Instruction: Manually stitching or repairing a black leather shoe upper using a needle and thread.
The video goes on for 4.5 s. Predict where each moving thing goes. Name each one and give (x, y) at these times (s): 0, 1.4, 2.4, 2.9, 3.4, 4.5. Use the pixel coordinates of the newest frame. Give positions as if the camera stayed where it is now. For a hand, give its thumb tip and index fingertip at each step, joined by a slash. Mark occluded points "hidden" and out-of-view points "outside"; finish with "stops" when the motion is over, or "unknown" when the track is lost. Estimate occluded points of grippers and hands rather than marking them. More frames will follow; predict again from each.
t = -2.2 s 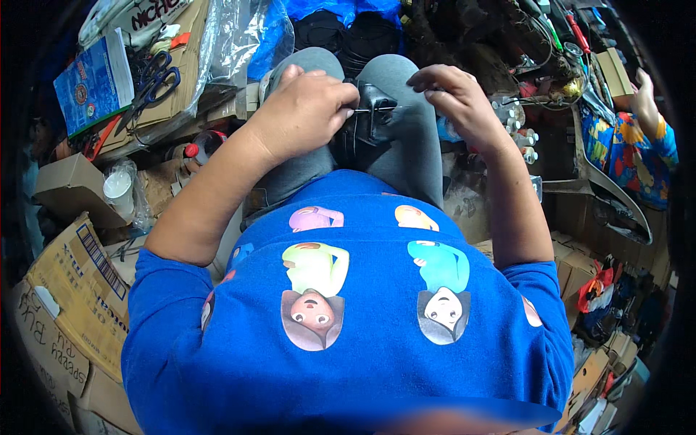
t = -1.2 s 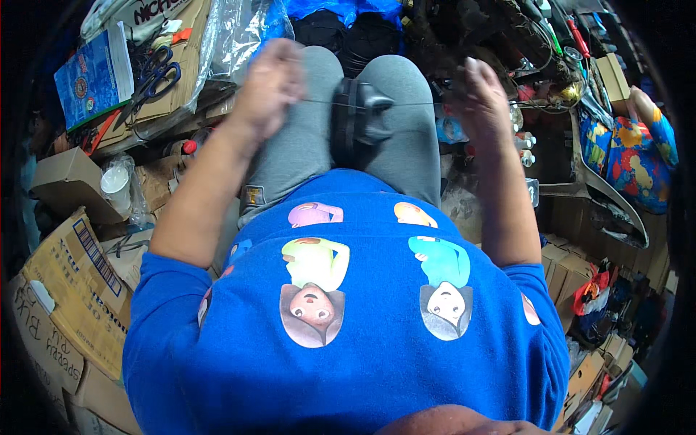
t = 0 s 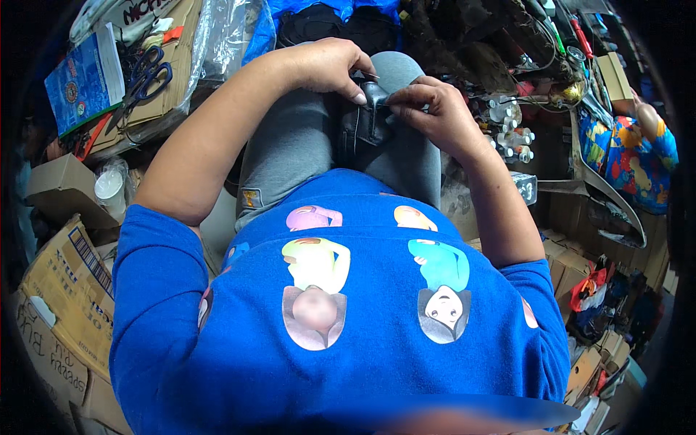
metal sewing needle: hidden (359, 101) hidden hidden (443, 98) hidden
thin dark thread: hidden (356, 123) (354, 126) (380, 111) (409, 97) hidden
left hand: (354, 100)/(368, 79) (335, 99)/(343, 93) (350, 103)/(347, 97) (342, 100)/(353, 96) (250, 81)/(253, 82) (360, 108)/(376, 80)
right hand: (402, 116)/(393, 102) (409, 110)/(387, 99) (390, 110)/(396, 104) (397, 108)/(397, 102) (447, 102)/(447, 102) (388, 116)/(395, 97)

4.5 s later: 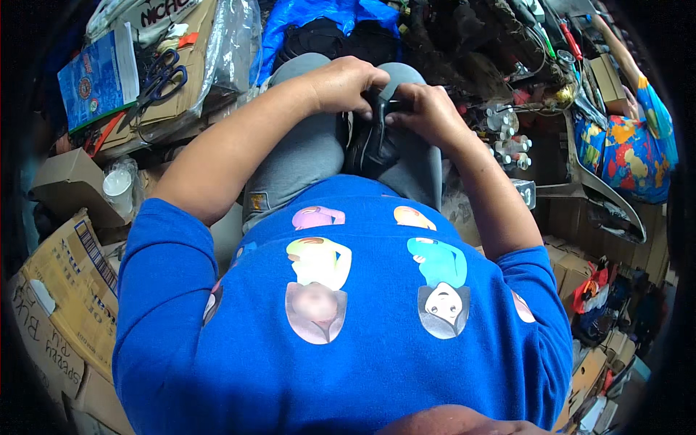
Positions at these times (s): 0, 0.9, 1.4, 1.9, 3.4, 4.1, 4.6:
metal sewing needle: hidden (398, 120) (401, 125) (395, 121) (384, 121) (372, 119) (363, 118)
metal sewing needle: hidden hidden hidden hidden (372, 120) (387, 119) (397, 118)
left hand: (364, 115)/(378, 89) (366, 117)/(374, 99) (366, 119)/(373, 100) (366, 118)/(373, 99) (347, 120)/(360, 114) (355, 127)/(359, 115) (346, 127)/(340, 122)
right hand: (390, 122)/(396, 105) (412, 129)/(411, 121) (416, 131)/(413, 121) (410, 128)/(409, 118) (412, 130)/(393, 119) (388, 130)/(385, 115) (406, 125)/(410, 122)

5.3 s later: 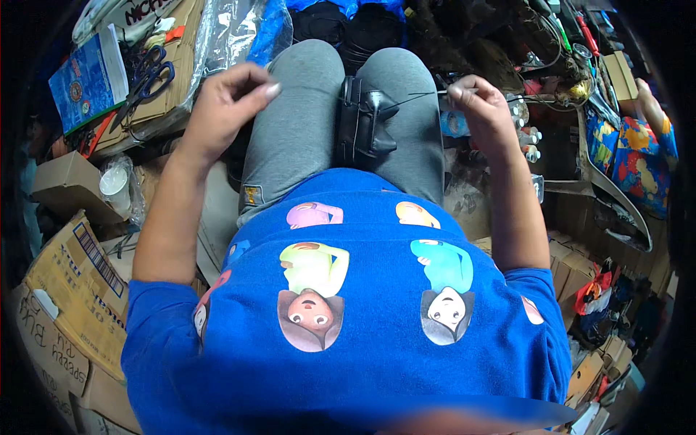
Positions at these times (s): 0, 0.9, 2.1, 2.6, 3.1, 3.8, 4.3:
metal sewing needle: (442, 92) (395, 107) (372, 104) (382, 108) (386, 106) hidden hidden
thin dark thread: (416, 97) hidden (362, 129) (360, 128) (362, 130) (360, 131) hidden
left hand: (274, 89)/(274, 92) (362, 97)/(374, 79) (362, 92)/(368, 68) (338, 102)/(353, 94) (339, 109)/(359, 101) (355, 103)/(354, 97) (338, 100)/(345, 101)
right hand: (451, 90)/(446, 91) (411, 120)/(408, 110) (393, 118)/(391, 106) (411, 115)/(390, 105) (404, 118)/(391, 104) (393, 111)/(399, 104) (401, 107)/(399, 103)

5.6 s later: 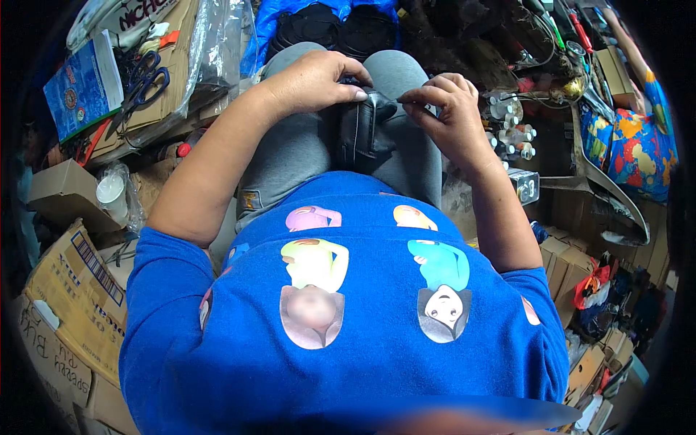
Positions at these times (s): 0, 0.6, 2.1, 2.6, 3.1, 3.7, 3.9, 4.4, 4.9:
metal sewing needle: (391, 103) (385, 101) (386, 104) (369, 105) (376, 103) stops
left hand: (361, 96)/(367, 83) (359, 96)/(365, 82) (356, 104)/(365, 92) (352, 89)/(363, 75) (333, 104)/(346, 93) (334, 110)/(352, 103) (326, 104)/(353, 98) (334, 102)/(356, 100) (334, 105)/(351, 100)
right hand: (414, 110)/(406, 101) (407, 107)/(399, 98) (403, 110)/(396, 102) (391, 117)/(388, 106) (406, 110)/(386, 103) (400, 114)/(388, 106) (396, 113)/(385, 102) (396, 112)/(389, 99) (391, 108)/(388, 96)

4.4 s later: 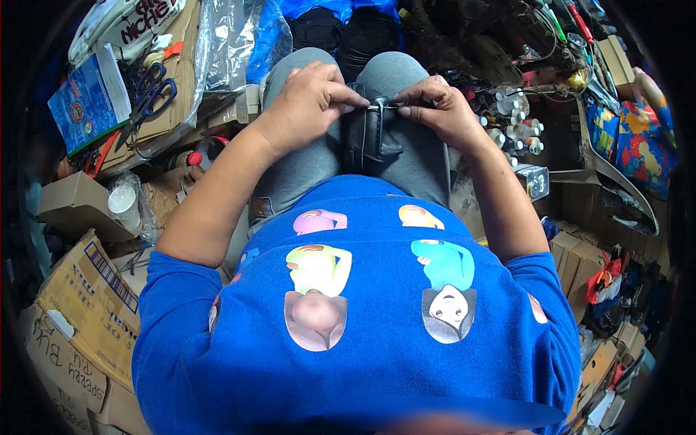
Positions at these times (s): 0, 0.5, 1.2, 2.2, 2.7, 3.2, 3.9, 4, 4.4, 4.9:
metal sewing needle: (389, 105) (387, 107) (402, 104) (393, 106) (390, 108) (379, 107) (362, 108) (359, 108) hidden hidden
metal sewing needle: (372, 108) (370, 107) (376, 107) (373, 107) (369, 109) (379, 109) (392, 109) (394, 109) (413, 71) (428, 84)
thin dark thread: (364, 133) (362, 131) (366, 131) (365, 131) (364, 134) (363, 135) (378, 114) (381, 110) (391, 96) (409, 94)
left hand: (342, 107)/(364, 104) (342, 110)/(358, 104) (343, 112)/(363, 105) (346, 114)/(363, 105) (354, 118)/(361, 109) (361, 109)/(362, 102) (340, 110)/(354, 107) (309, 114)/(325, 110) (328, 55)/(330, 59) (351, 83)/(359, 71)
right hand: (404, 114)/(396, 101) (398, 110)/(395, 98) (426, 106)/(420, 92) (408, 112)/(402, 102) (396, 116)/(397, 104) (393, 114)/(399, 109) (404, 111)/(401, 106) (416, 112)/(413, 109) (433, 61)/(423, 67) (427, 89)/(422, 77)

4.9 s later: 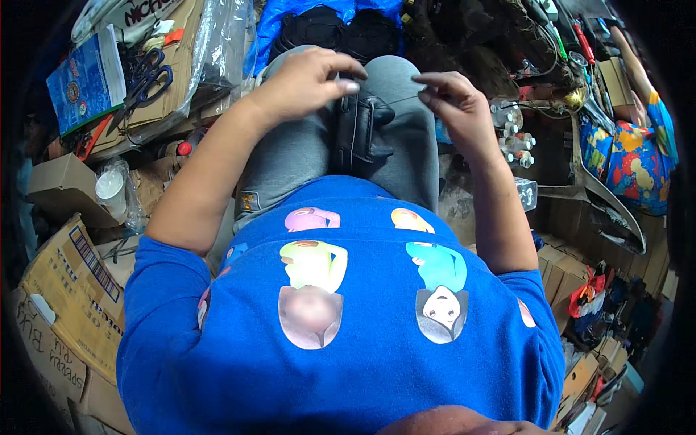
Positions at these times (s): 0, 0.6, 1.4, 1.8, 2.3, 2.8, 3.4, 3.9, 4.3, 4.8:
metal sewing needle: (424, 90) (388, 105) (390, 112) (382, 111) stops
thin dark thread: (405, 99) hidden hidden hidden (354, 132) stops
left hand: (347, 84)/(357, 73) (354, 97)/(364, 82) (366, 113)/(374, 99) (363, 112)/(365, 98) (329, 111)/(350, 102) (335, 110)/(354, 102) (333, 119)/(355, 108) (322, 109)/(340, 101) (326, 113)/(348, 104) (330, 124)/(354, 111)
right hand: (423, 96)/(418, 83) (408, 112)/(399, 103) (397, 115)/(396, 106) (391, 119)/(392, 108) (414, 123)/(388, 111) (407, 115)/(389, 109) (402, 119)/(388, 110) (408, 108)/(388, 105) (401, 108)/(386, 104) (404, 115)/(388, 107)

